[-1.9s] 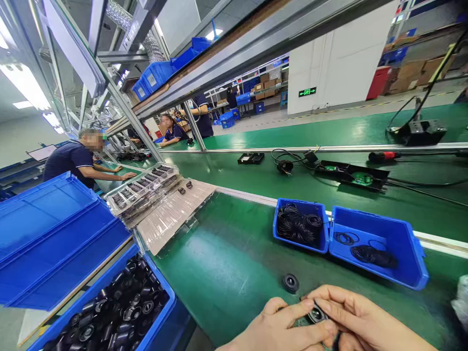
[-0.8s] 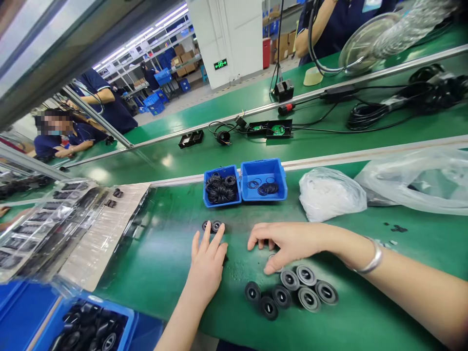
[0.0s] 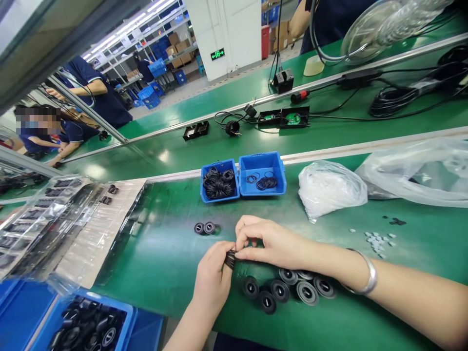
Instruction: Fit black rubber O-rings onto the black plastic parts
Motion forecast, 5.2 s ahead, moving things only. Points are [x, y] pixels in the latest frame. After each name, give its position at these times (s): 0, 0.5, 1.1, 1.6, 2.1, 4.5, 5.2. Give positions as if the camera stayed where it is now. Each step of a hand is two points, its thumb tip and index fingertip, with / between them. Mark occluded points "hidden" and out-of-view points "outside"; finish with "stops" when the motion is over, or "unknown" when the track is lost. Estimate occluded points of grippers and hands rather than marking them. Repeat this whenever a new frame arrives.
round black plastic part: hidden [251, 257] [254, 254] [250, 250] [251, 246] [246, 246] [223, 227]
black rubber O-ring: [235, 252] [247, 250] [252, 252] [249, 248] hidden hidden hidden
left hand: [229, 254]/[241, 251] [221, 259]/[230, 249] [241, 287]/[254, 280] [241, 279]/[253, 273] [239, 277]/[253, 272] [249, 275]/[250, 273] [219, 261]/[231, 254]
right hand: [240, 258]/[242, 255] [247, 251]/[256, 253] [250, 248]/[257, 249] [243, 244]/[246, 243] [250, 237]/[244, 241] [242, 241]/[244, 246] [247, 234]/[241, 234]

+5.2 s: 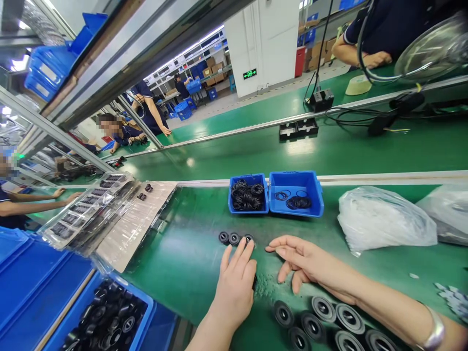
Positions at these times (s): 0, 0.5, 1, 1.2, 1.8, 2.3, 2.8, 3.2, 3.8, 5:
bunch of black rubber O-rings: hidden [244, 280] [247, 281] [258, 280] [270, 281] [261, 281] [251, 297] hidden hidden hidden
round black plastic part: [283, 314] [281, 316] [280, 280] [278, 279] [281, 282] [281, 282] [281, 282] [281, 280] stops
black rubber O-ring: hidden hidden hidden hidden [276, 267] [281, 262] [282, 276] [281, 276] [281, 275] hidden
left hand: [243, 274]/[255, 269] [237, 277]/[249, 263] [248, 276]/[256, 269] [260, 276]/[267, 267] [267, 278]/[276, 263] [257, 277]/[270, 263] [245, 288]/[259, 281] [269, 314]/[282, 307] [271, 313]/[284, 308] [271, 308]/[286, 305]
right hand: [277, 251]/[268, 250] [284, 310]/[269, 294] [280, 286]/[271, 274] [278, 279]/[276, 272] [280, 272]/[289, 283] [283, 259]/[291, 271] [282, 275]/[291, 284] [282, 272]/[291, 280] [280, 271]/[280, 271] [273, 267]/[274, 271]

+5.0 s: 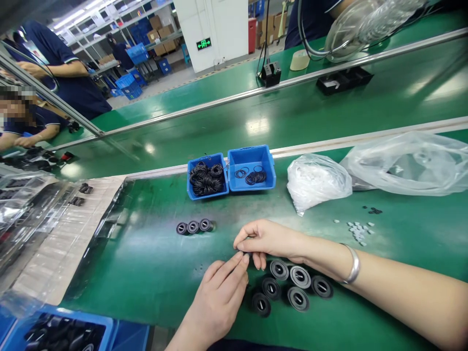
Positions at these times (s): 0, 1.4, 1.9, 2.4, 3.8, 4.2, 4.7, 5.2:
bunch of black rubber O-rings: hidden hidden hidden hidden hidden hidden [218, 274] [227, 270]
round black plastic part: [245, 253] [245, 248] [244, 247] [244, 246] [240, 241] [217, 223] stops
round black plastic part: [279, 269] [279, 269] [279, 269] [279, 269] [279, 269] [279, 269] [278, 272] [268, 267]
left hand: [237, 286]/[250, 278] [236, 287]/[251, 274] [239, 284]/[252, 274] [236, 286]/[250, 272] [236, 283]/[248, 266] [214, 261]/[226, 249] [216, 271]/[228, 263] [228, 263]/[237, 254]
right hand: [234, 248]/[237, 250] [248, 245]/[235, 243] [237, 239]/[235, 246] [236, 237]/[237, 244] [236, 237]/[236, 238] [238, 230]/[235, 226] [286, 282]/[267, 266] [243, 264]/[242, 255]

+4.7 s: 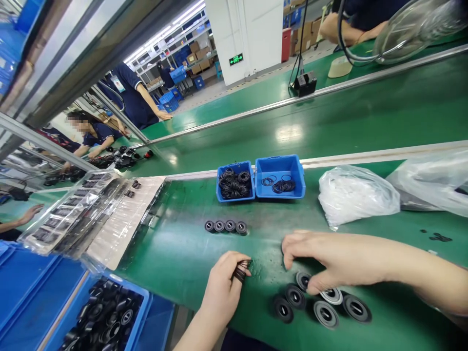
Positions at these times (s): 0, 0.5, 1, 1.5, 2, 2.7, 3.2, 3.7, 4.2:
bunch of black rubber O-rings: [241, 271] [250, 269] [247, 272] hidden hidden hidden hidden hidden hidden
round black plastic part: [303, 281] [293, 274] [282, 267] [283, 267] [282, 264] [283, 263] [277, 260] stops
black rubber O-ring: hidden [259, 258] [279, 261] [281, 263] [281, 262] [282, 261] hidden hidden hidden
left hand: [239, 268]/[251, 264] [252, 262]/[260, 256] [248, 267]/[257, 258] [264, 297]/[281, 289] [267, 298]/[283, 293] [267, 291]/[285, 287] [268, 292]/[283, 288] stops
right hand: [311, 290]/[291, 271] [266, 263]/[266, 256] [281, 262]/[289, 266] [283, 261]/[292, 263] [279, 256]/[277, 252] [273, 255]/[273, 256] [279, 253]/[269, 251] [282, 255]/[268, 252] [274, 248]/[270, 253]

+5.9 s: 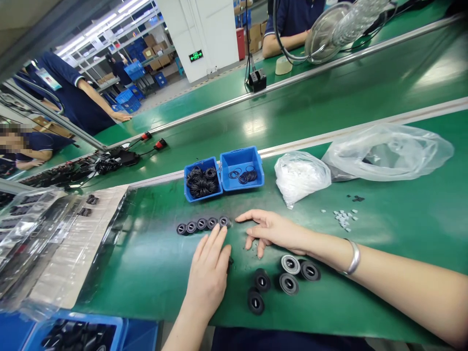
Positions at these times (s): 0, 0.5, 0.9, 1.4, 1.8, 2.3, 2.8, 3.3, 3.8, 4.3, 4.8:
bunch of black rubber O-rings: hidden [215, 296] [207, 308] [206, 309] [190, 312] [192, 310] [199, 334] hidden hidden hidden hidden
round black plastic part: [255, 302] [254, 303] [240, 294] [226, 294] [213, 294] [209, 298] [215, 292] [217, 288] [218, 290] [220, 286] [223, 286]
black rubber O-ring: hidden hidden hidden hidden [197, 300] [203, 288] [215, 287] [218, 284] [218, 287] hidden hidden
left hand: [217, 259]/[231, 249] [217, 291]/[225, 286] [210, 301]/[219, 294] [209, 302]/[217, 291] [192, 305]/[200, 291] [194, 304]/[202, 290] [198, 318]/[207, 309] [208, 329]/[224, 316] [207, 324]/[224, 313] [211, 323]/[228, 313] [217, 322]/[235, 311]
right hand: [244, 230]/[238, 221] [262, 317]/[249, 293] [257, 290]/[256, 278] [240, 305]/[227, 292] [200, 315]/[202, 295] [207, 289]/[217, 297] [216, 287]/[226, 294] [212, 280]/[218, 280] [208, 281]/[212, 282] [223, 286]/[215, 274] [218, 276]/[214, 282]

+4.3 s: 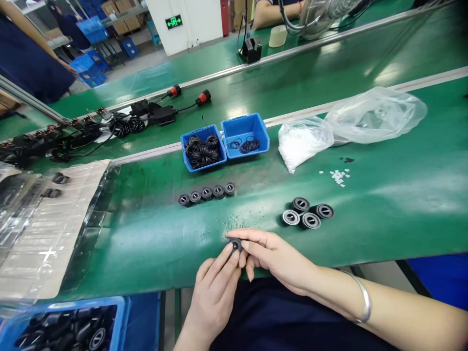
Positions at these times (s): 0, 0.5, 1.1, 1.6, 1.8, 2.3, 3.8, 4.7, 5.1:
bunch of black rubber O-rings: hidden hidden hidden hidden hidden [200, 264] [184, 252] hidden hidden
round black plastic part: [235, 245] [238, 245] [236, 243] [213, 235] [189, 219] [186, 214] stops
round black plastic part: [291, 217] [291, 217] [291, 217] [291, 217] [291, 217] hidden [236, 229] [237, 237] [237, 237]
left hand: [228, 280]/[245, 268] [234, 278]/[250, 266] [232, 279]/[248, 265] [213, 268]/[226, 255] [188, 252]/[202, 238] [201, 253]/[210, 243] [183, 243]/[192, 229] [172, 227]/[186, 214] [176, 226]/[189, 216]
right hand: [241, 243]/[228, 237] [232, 237]/[228, 244] [232, 234]/[228, 240] [244, 234]/[233, 225] [265, 247]/[252, 235] [284, 243]/[274, 226] [237, 235]/[231, 228] [193, 221]/[182, 202] [192, 223]/[183, 202]

